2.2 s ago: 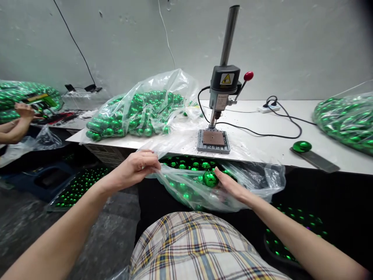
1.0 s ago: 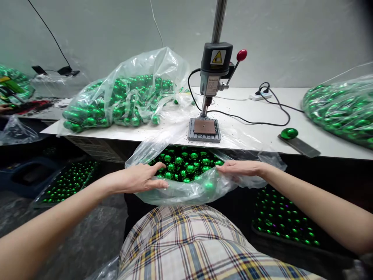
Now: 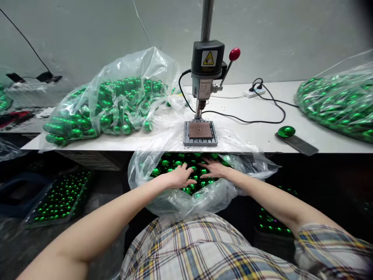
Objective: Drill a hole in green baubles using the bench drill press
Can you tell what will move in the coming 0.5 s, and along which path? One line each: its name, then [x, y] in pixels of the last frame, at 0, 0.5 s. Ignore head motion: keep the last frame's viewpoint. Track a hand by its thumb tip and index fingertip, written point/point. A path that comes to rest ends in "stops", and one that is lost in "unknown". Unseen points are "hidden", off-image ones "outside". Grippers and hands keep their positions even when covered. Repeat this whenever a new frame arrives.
left hand: [197, 184]/[194, 175] [172, 170]/[178, 162]

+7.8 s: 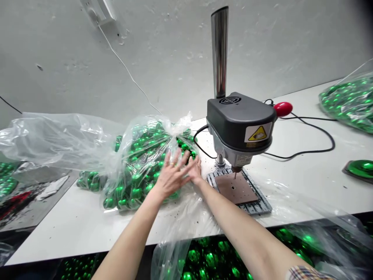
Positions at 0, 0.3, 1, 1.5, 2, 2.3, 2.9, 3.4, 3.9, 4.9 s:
drill press lever with red knob: [280, 111] [280, 111] [280, 111] [278, 114] [278, 113] [278, 113] [278, 113] [281, 114] [285, 114] [297, 153]
shiny green bauble: hidden hidden hidden [211, 184] [234, 198] [246, 207] [224, 189] [229, 181] [237, 182] [239, 183]
left hand: [181, 171]/[179, 161] [175, 180]/[174, 182] [186, 170]/[184, 163] [204, 179]/[204, 173] [219, 187]/[225, 189] [240, 205]/[238, 195] [220, 184]/[215, 182] [234, 182]/[221, 173] [246, 190]/[232, 176] [248, 190]/[234, 176]
right hand: [187, 159]/[192, 156] [185, 161]/[191, 157] [371, 65]/[330, 78] [287, 94]/[270, 97] [258, 198]/[260, 186] [242, 218]/[236, 199] [283, 112]/[274, 117] [291, 59]/[275, 85] [272, 73]/[283, 97] [315, 144]/[318, 173]

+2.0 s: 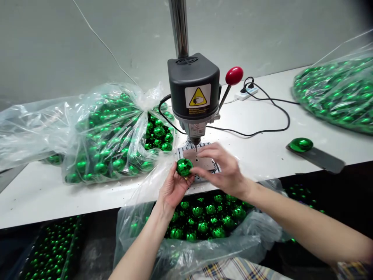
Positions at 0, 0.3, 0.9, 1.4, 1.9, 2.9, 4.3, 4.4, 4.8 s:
drill press lever with red knob: [230, 84] [230, 84] [230, 84] [229, 84] [232, 83] [226, 122] [223, 99] stops
shiny green bauble: [185, 167] [196, 175] [184, 161] [191, 154] [198, 156] [198, 157] hidden hidden hidden
shiny green bauble: hidden hidden hidden hidden hidden hidden [168, 143] [168, 142] [161, 141]
left hand: [178, 160]/[184, 161] [189, 173]/[194, 166] [180, 157]/[178, 155] [194, 155]/[186, 148] [203, 162]/[195, 150] [205, 162]/[196, 151] [172, 144]/[170, 140] [171, 143]/[170, 139] [168, 140]/[164, 136]
right hand: [197, 166]/[200, 155] [191, 183]/[190, 168] [235, 83]/[229, 89] [244, 8]/[225, 45] [224, 28]/[229, 61] [238, 112]/[244, 143] [223, 49]/[233, 76] stops

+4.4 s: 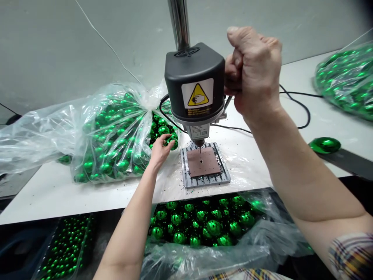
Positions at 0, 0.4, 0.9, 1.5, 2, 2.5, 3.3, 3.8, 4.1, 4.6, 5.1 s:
drill press lever with red knob: [230, 96] [230, 96] [231, 96] [233, 95] [233, 96] [232, 97] [233, 96] [232, 98] [232, 111] [233, 123] [232, 127]
shiny green bauble: [171, 142] [163, 141] [154, 143] [194, 159] [197, 156] [196, 155] [198, 154] [203, 157] stops
left hand: [175, 143]/[173, 138] [171, 141]/[166, 136] [155, 143]/[150, 137] [199, 163]/[190, 152] [203, 162]/[199, 149] [200, 159]/[195, 148] [203, 158]/[198, 147] [208, 164]/[201, 150] stops
right hand: [230, 34]/[241, 67] [230, 33]/[243, 67] [231, 32]/[243, 67] [233, 27]/[245, 63] [233, 25]/[246, 62] [232, 24]/[244, 63] [234, 24]/[244, 63] [230, 25]/[245, 67] [244, 44]/[251, 100] [242, 121]/[254, 145] [231, 147]/[253, 161]

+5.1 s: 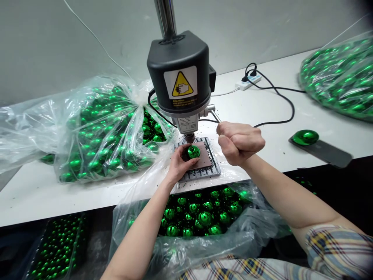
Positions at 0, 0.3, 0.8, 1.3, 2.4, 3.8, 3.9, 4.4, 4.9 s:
drill press lever with red knob: [218, 120] [220, 107] [214, 93] [215, 91] [220, 90] [219, 120] [219, 114] [216, 93] [216, 92]
shiny green bauble: hidden hidden hidden [146, 125] [189, 151] [194, 153] [193, 153] [188, 180] hidden
left hand: [199, 159]/[191, 146] [199, 158]/[190, 146] [153, 136]/[156, 133] [148, 121]/[147, 117] [194, 155]/[186, 145] [199, 159]/[190, 147] [199, 159]/[190, 147] [198, 181]/[190, 168] [156, 133]/[155, 127]
right hand: [217, 140]/[238, 153] [226, 78]/[234, 118] [205, 23]/[226, 64] [206, 11]/[227, 64] outside/[227, 60] [225, 129]/[239, 148] [227, 108]/[237, 138] [212, 34]/[229, 59] [213, 30]/[226, 59]

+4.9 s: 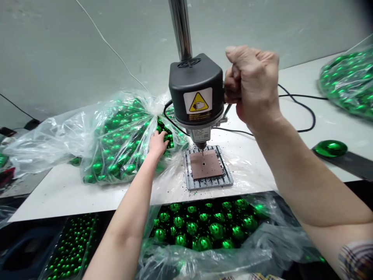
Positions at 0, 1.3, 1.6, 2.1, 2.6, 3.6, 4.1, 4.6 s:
drill press lever with red knob: [230, 105] [230, 103] [231, 103] [232, 104] [231, 105] [233, 126] [233, 120] [229, 109]
shiny green bauble: hidden [196, 156] [200, 156] [204, 157] [205, 159] [204, 159] [205, 161] hidden
left hand: [169, 140]/[169, 134] [197, 159]/[186, 154] [204, 159]/[191, 154] [208, 163]/[200, 151] [210, 164]/[201, 155] [210, 164]/[201, 155] [209, 164]/[201, 156] [170, 142]/[170, 141]
right hand: [227, 53]/[240, 78] [228, 44]/[237, 72] [227, 41]/[238, 73] [233, 26]/[238, 72] [231, 42]/[242, 75] [242, 128]/[253, 148] [238, 100]/[247, 133] [231, 57]/[244, 85]

